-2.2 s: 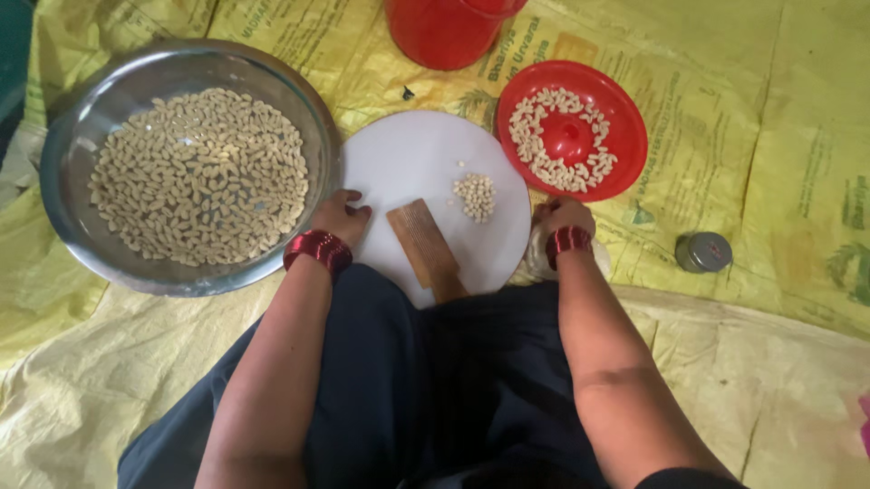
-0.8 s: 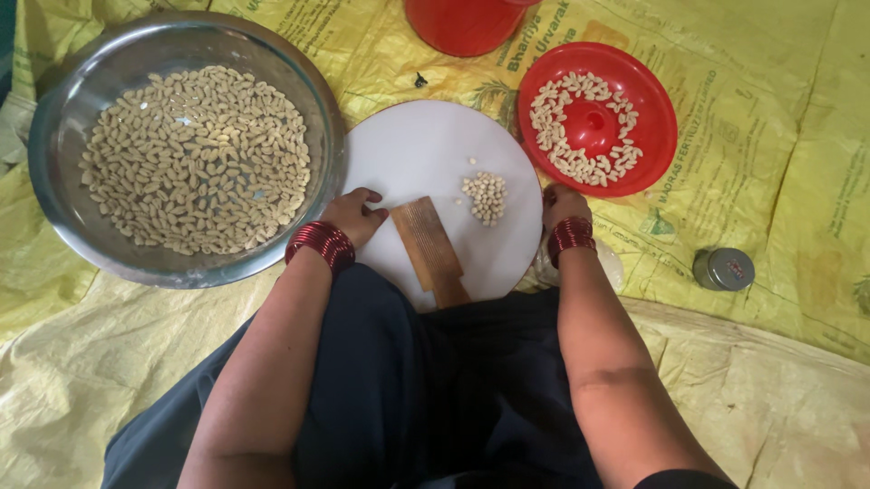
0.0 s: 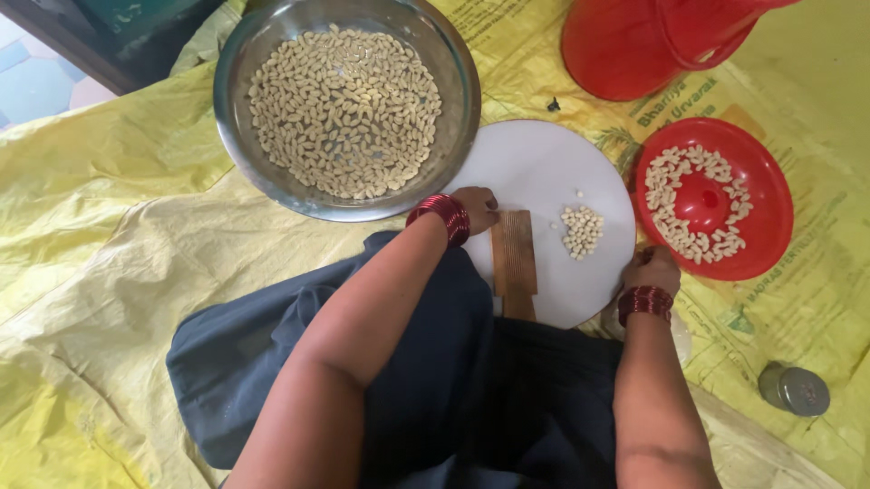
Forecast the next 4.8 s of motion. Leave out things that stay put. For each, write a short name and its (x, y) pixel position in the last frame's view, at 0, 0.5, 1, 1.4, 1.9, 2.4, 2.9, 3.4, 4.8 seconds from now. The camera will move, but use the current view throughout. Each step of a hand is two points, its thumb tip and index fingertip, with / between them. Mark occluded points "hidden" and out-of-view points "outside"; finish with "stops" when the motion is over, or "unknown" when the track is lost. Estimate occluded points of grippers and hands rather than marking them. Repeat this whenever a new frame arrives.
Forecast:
large steel basin of shaped dough pieces: (348, 98) (357, 115) (358, 117) (363, 121) (357, 117) stops
small dough piece: hidden hidden hidden hidden (615, 259) (621, 252) (529, 254) (529, 251) (524, 248)
left hand: (497, 217)/(491, 207) (484, 178)/(469, 171) (476, 202)/(458, 169) (478, 207)/(465, 181) (505, 223)/(497, 205) (499, 214)/(487, 203) (532, 233)/(522, 231) (511, 236)/(502, 230) (516, 249)/(509, 230)
right hand: (638, 254)/(646, 255) (668, 242)/(668, 241) (628, 255)/(632, 242) (645, 259)/(639, 259) (608, 258)/(618, 241) (621, 260)/(632, 252) (529, 259)/(535, 250) (510, 284)/(557, 241) (511, 279)/(552, 242)

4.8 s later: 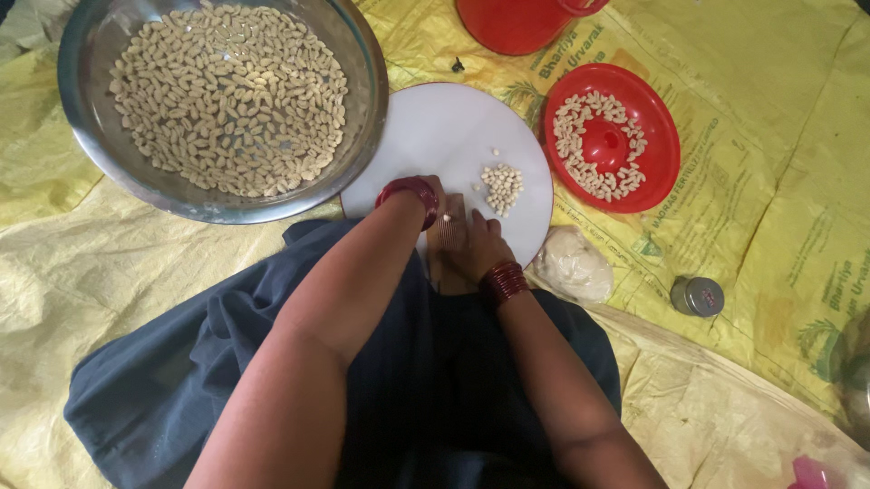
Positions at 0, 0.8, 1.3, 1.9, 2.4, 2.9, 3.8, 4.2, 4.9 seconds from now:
small dough piece: hidden hidden hidden hidden (447, 224) (443, 217) (438, 206) (454, 170) (454, 170)
left hand: (440, 219)/(429, 200) (443, 209)/(430, 195) (427, 201)/(419, 196) (434, 210)/(429, 207) (439, 210)/(433, 204) (439, 211)/(433, 202) (420, 203)/(415, 195) (414, 186)/(407, 186) (436, 173)/(417, 179)
right hand: (439, 251)/(474, 207) (438, 263)/(462, 211) (448, 246)/(465, 215) (478, 226)/(471, 198) (447, 228)/(448, 216) (439, 245)/(468, 214) (438, 249)/(462, 217) (497, 220)/(503, 214) (501, 223)/(511, 221)

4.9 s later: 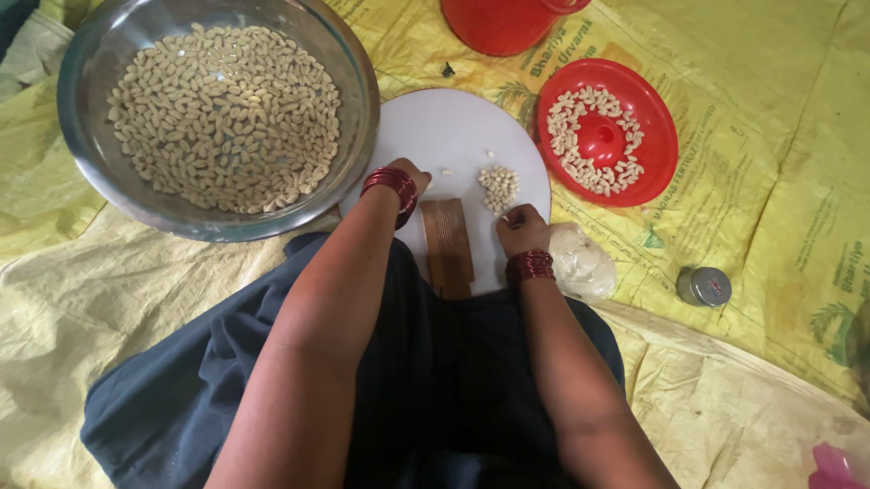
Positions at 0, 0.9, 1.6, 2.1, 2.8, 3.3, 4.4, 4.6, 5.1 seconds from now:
small dough piece: (506, 217) (452, 223) (443, 209) (436, 199) (428, 190) (422, 182) hidden hidden hidden
small dough piece: hidden hidden hidden hidden hidden hidden (466, 214) (450, 221) (438, 228)
left hand: (430, 175)/(412, 183) (433, 205)/(419, 209) (430, 199)/(423, 194) (428, 191)/(420, 185) (425, 160)/(421, 177) (428, 139)/(425, 174) (438, 144)/(431, 179) (446, 152)/(436, 184) (450, 158)/(432, 176)
right hand: (499, 220)/(509, 217) (455, 227)/(457, 217) (446, 239)/(466, 223) (448, 234)/(467, 220) (441, 225)/(428, 199) (509, 204)/(518, 194) (466, 215)/(468, 206) (451, 223)/(456, 214) (438, 230)/(447, 220)

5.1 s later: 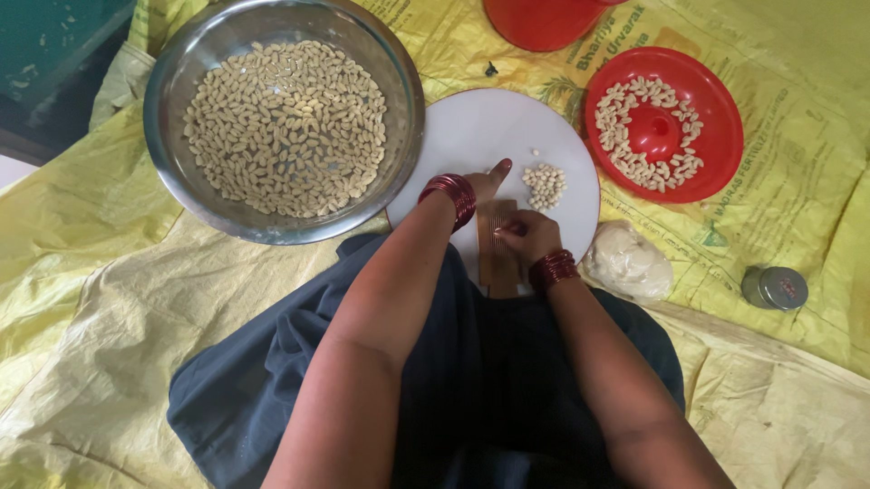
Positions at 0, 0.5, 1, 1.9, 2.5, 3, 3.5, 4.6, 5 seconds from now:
small dough piece: hidden hidden hidden (520, 221) (496, 232) (500, 219) (500, 193) stops
small dough piece: hidden hidden hidden hidden hidden hidden hidden (536, 200) (503, 229)
left hand: (508, 162)/(492, 180) (514, 164)/(494, 189) (509, 165)/(497, 177) (507, 164)/(495, 178) (520, 169)/(492, 192) (504, 161)/(486, 179) (490, 146)/(482, 174) (493, 153)/(489, 182) (495, 155)/(488, 186)
right hand: (497, 233)/(507, 224) (497, 213)/(514, 224) (520, 215)/(516, 200) (520, 226)/(523, 215) (494, 227)/(518, 227) (510, 231)/(510, 225) (563, 208)/(566, 205) (551, 206)/(550, 197) (502, 231)/(506, 220)

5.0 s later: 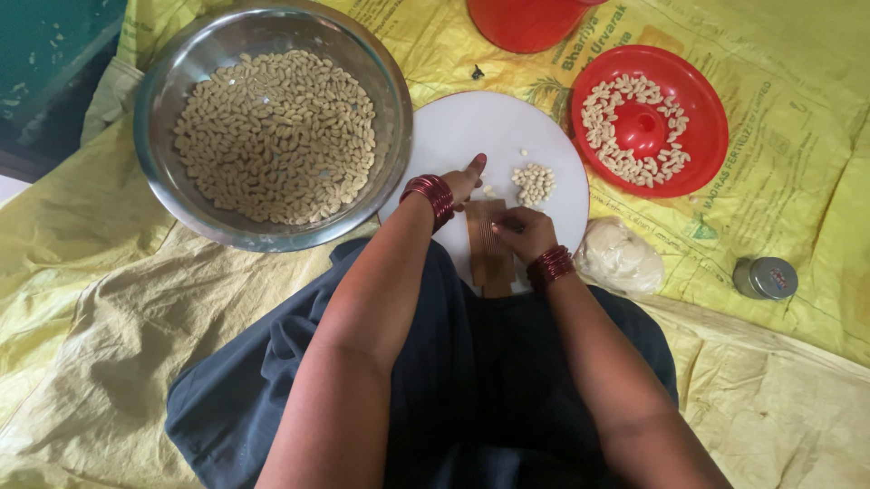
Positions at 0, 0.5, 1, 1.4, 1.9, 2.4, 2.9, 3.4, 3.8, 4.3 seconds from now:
left hand: (483, 154)/(479, 185) (485, 153)/(481, 185) (483, 153)/(480, 184) (483, 152)/(479, 184) (483, 153)/(478, 183) (489, 156)/(482, 184) (492, 158)/(484, 176) (497, 160)/(478, 181) (494, 159)/(476, 181) (509, 165)/(489, 187)

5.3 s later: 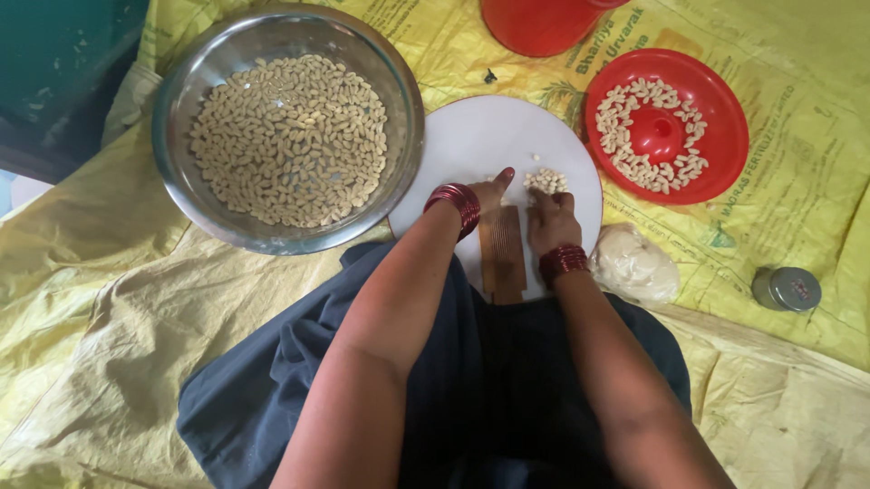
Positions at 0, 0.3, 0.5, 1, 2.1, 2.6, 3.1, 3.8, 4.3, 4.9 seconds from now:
small dough piece: hidden hidden hidden (550, 208) (497, 241) (499, 230) hidden hidden hidden hidden
small dough piece: hidden hidden hidden hidden hidden hidden hidden (569, 215) (494, 240) (497, 226)
left hand: (512, 172)/(492, 192) (513, 172)/(495, 188) (513, 169)/(494, 189) (511, 171)/(491, 191) (510, 168)/(493, 190) (520, 175)/(498, 197) (508, 171)/(490, 190) (504, 165)/(496, 172) (512, 173)/(486, 198) (505, 179)/(473, 197)
right hand: (534, 211)/(533, 193) (544, 202)/(550, 193) (557, 198)/(558, 190) (557, 201)/(556, 194) (500, 246)/(503, 235) (500, 224)/(516, 228) (517, 223)/(509, 211) (566, 218)/(567, 209) (495, 243)/(502, 234) (500, 218)/(517, 227)

